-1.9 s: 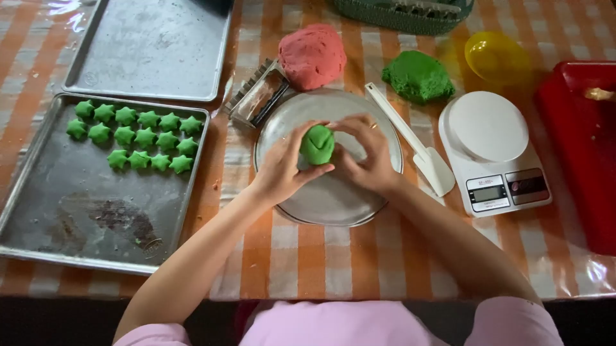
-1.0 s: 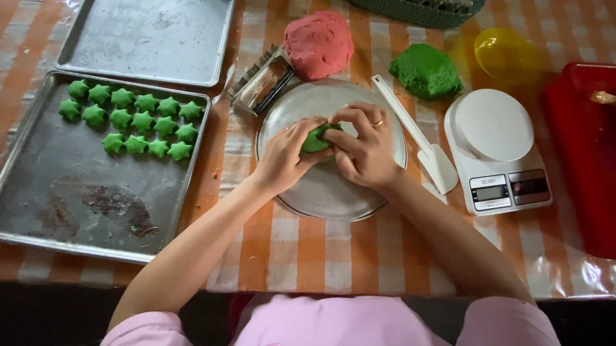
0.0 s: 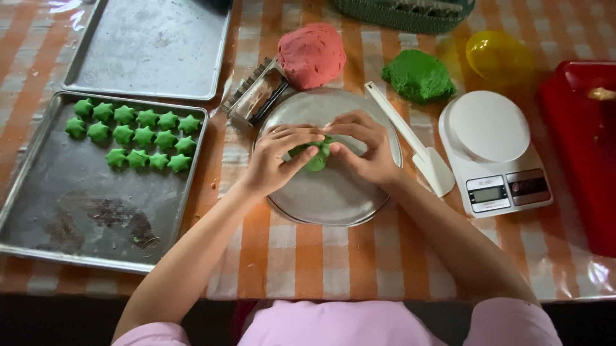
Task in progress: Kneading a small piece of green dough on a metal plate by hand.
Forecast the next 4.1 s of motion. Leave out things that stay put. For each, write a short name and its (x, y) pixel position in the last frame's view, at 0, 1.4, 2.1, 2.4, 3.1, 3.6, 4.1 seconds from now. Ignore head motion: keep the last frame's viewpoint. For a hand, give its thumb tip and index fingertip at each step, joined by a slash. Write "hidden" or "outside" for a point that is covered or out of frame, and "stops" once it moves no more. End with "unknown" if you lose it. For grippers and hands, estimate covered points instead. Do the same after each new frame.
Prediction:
left hand: (318, 146)/(324, 136) (307, 144)/(300, 145) (320, 171)/(314, 124) (323, 171)/(316, 136) (312, 152)/(318, 135) (313, 145)/(314, 141) (309, 140)/(309, 145)
right hand: (328, 146)/(325, 130) (312, 148)/(310, 144) (367, 104)/(349, 102) (364, 106)/(349, 102) (317, 154)/(312, 128) (315, 149)/(318, 145) (340, 121)/(331, 124)

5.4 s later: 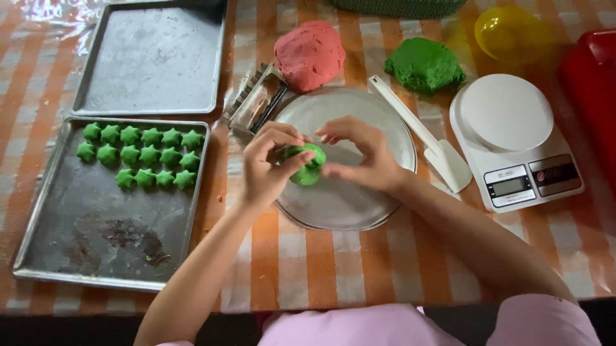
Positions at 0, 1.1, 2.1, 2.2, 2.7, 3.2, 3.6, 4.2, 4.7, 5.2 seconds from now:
small piece of green dough: (305, 163) (324, 159) (323, 157) (324, 158) (322, 157) (326, 163) (331, 166) (341, 165) (331, 175) (336, 178)
left hand: (317, 155)/(305, 144) (312, 149)/(319, 140) (326, 158)/(316, 129) (322, 150)/(320, 143) (308, 145)/(317, 138) (320, 180)/(313, 144) (341, 183)/(318, 128) (344, 187)/(323, 147) (333, 228)/(295, 165) (330, 221)/(291, 164)
right hand: (318, 175)/(319, 131) (318, 154)/(318, 141) (354, 115)/(320, 124) (365, 105)/(327, 116) (327, 139)/(321, 138) (319, 185)/(313, 138) (316, 164)/(311, 146) (325, 142)/(327, 152) (308, 148)/(325, 162) (308, 166)/(325, 177)

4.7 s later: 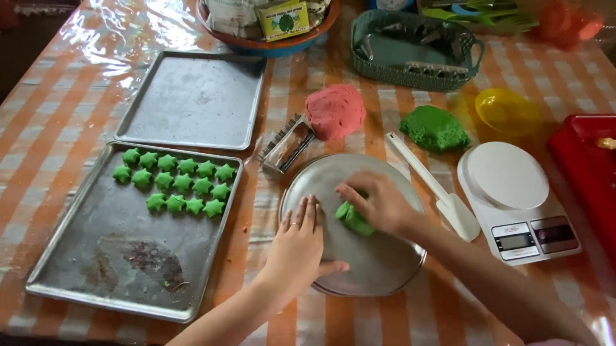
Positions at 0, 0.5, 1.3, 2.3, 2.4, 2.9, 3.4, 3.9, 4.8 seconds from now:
small piece of green dough: (357, 215) (357, 218) (342, 231) (351, 223) (358, 225) (348, 245) (361, 214) (364, 241) (356, 208)
left hand: (347, 268)/(318, 203) (345, 261)/(314, 202) (328, 247)/(313, 204) (325, 243)/(315, 203) (350, 266)/(318, 202) (333, 260)/(319, 208) (346, 271)/(320, 207) stops
right hand: (339, 188)/(350, 202) (332, 205)/(347, 216) (327, 251)/(313, 232) (335, 259)/(328, 245) (359, 225)/(348, 226) (333, 262)/(324, 237) (345, 227)/(335, 188) (356, 249)/(347, 247) (344, 196)/(344, 196)

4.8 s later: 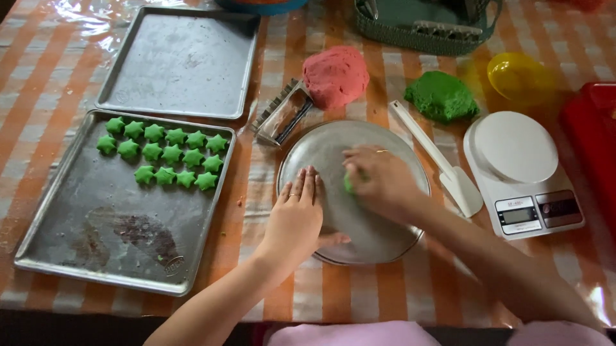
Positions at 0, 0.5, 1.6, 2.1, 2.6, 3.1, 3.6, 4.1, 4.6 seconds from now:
small piece of green dough: (358, 182) (374, 185) (349, 199) (346, 201) (392, 176) (376, 203) (377, 192) (361, 203) (356, 201)
right hand: (346, 168)/(346, 169) (364, 215)/(360, 164) (317, 196)/(332, 193) (319, 197)/(327, 197) (401, 148)/(377, 155) (346, 206)/(357, 209) (350, 197)/(356, 193) (349, 201)/(345, 189) (334, 203)/(345, 194)

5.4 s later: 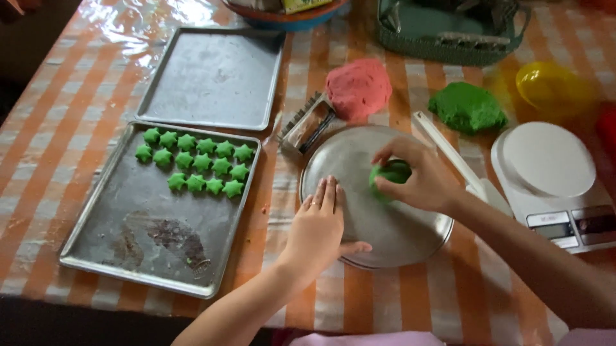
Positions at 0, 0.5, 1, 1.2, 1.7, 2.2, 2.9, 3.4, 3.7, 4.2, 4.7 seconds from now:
small piece of green dough: (389, 180) (402, 210) (406, 194) (382, 167) (398, 173) (364, 201) (384, 211) (382, 201) (386, 200) stops
left hand: (368, 254)/(339, 188) (365, 251)/(338, 188) (368, 248)/(337, 186) (367, 249)/(336, 188) (368, 245)/(334, 186) (364, 248)/(332, 187) (368, 251)/(343, 191) (342, 235)/(343, 199) (343, 200)/(346, 197) (424, 209)/(412, 174) (412, 198)/(406, 185)
right hand: (372, 182)/(377, 161) (377, 216)/(383, 216) (381, 206)/(381, 200) (358, 171)/(370, 169) (380, 195)/(393, 151) (340, 203)/(345, 194) (366, 222)/(360, 209) (384, 210)/(367, 181) (406, 177)/(402, 160) (412, 169)/(404, 159) (411, 170)/(402, 167)

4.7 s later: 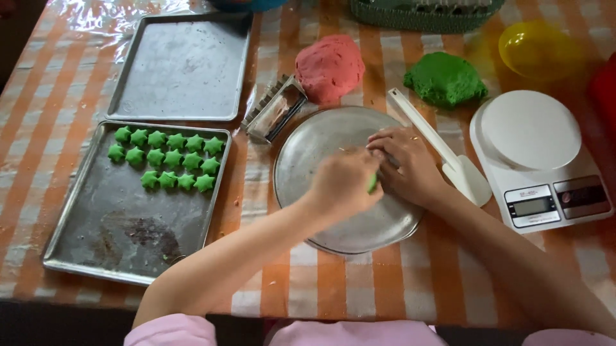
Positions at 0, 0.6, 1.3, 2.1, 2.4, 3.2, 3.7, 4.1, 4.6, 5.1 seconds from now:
small piece of green dough: (361, 182) (356, 189) (342, 175) (343, 176) (342, 180) (327, 160) (330, 147) (330, 161) (329, 150) (308, 160)
left hand: (379, 180)/(372, 168) (362, 217)/(372, 169) (366, 171)/(362, 171) (364, 170)/(357, 172) (364, 178)/(359, 175) (342, 133)/(345, 131) (352, 163)/(348, 122) (356, 158)/(356, 156) (349, 134)/(335, 145) (316, 186)/(318, 139)

